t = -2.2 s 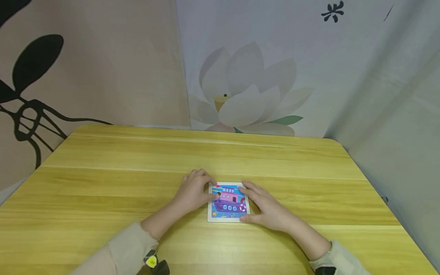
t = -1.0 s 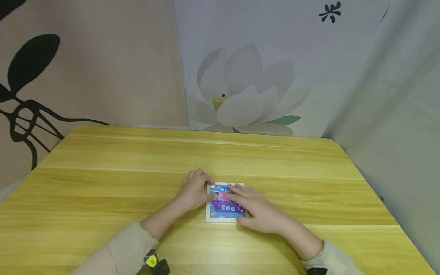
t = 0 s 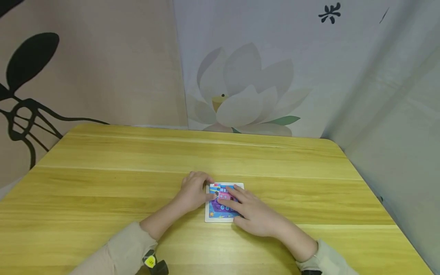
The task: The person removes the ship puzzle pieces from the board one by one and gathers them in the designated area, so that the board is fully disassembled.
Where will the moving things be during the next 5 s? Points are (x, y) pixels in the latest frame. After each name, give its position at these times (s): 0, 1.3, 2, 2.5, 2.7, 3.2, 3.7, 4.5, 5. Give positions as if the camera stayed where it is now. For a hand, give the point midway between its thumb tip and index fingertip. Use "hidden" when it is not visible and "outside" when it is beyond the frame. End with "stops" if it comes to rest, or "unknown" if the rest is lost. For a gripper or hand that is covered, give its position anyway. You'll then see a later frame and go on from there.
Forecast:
blue striped puzzle piece with red mark: (215, 189) (198, 185) (174, 188) (157, 186) (152, 185) stops
left hand: (211, 191) (193, 183) (169, 184) (152, 181) (147, 180) (145, 182) (145, 185) (145, 184) (153, 179)

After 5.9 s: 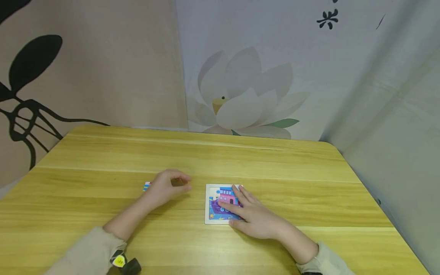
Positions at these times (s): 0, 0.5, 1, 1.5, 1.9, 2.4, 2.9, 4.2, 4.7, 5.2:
blue puzzle piece with cabin windows: (225, 191) (225, 191) (225, 191) (225, 191) (225, 191) (225, 192) (226, 191) (226, 191) (220, 183) (203, 181)
left hand: (187, 184) (202, 186) (213, 191) (215, 193) (215, 193) (216, 193) (219, 192) (219, 190) (212, 181) (195, 178)

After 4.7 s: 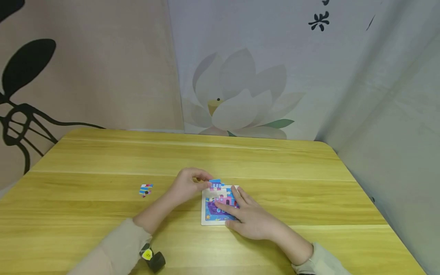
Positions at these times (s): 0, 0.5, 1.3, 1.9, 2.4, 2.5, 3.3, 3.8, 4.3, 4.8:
blue puzzle piece with cabin windows: (216, 184) (199, 182) (175, 183) (166, 187) stops
left hand: (208, 182) (191, 180) (168, 180) (159, 184) (159, 186) (159, 186) (160, 187) (161, 186) (169, 182) (191, 185)

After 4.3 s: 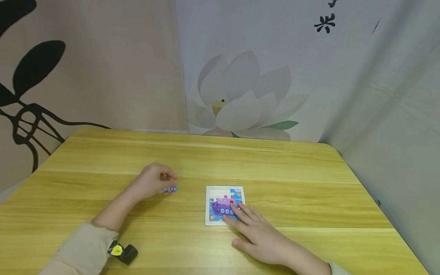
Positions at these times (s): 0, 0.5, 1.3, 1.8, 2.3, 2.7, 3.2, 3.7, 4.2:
left hand: (173, 182) (196, 186) (225, 192) (228, 196) (229, 198) (229, 198) (230, 196) (231, 190) (230, 188)

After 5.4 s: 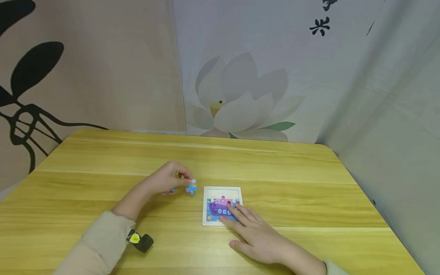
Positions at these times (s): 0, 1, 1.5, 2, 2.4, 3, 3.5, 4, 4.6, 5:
left hand: (189, 183) (185, 186) (185, 185) (192, 184) (203, 194) (207, 204) (207, 205) (207, 205) (207, 202) (206, 195)

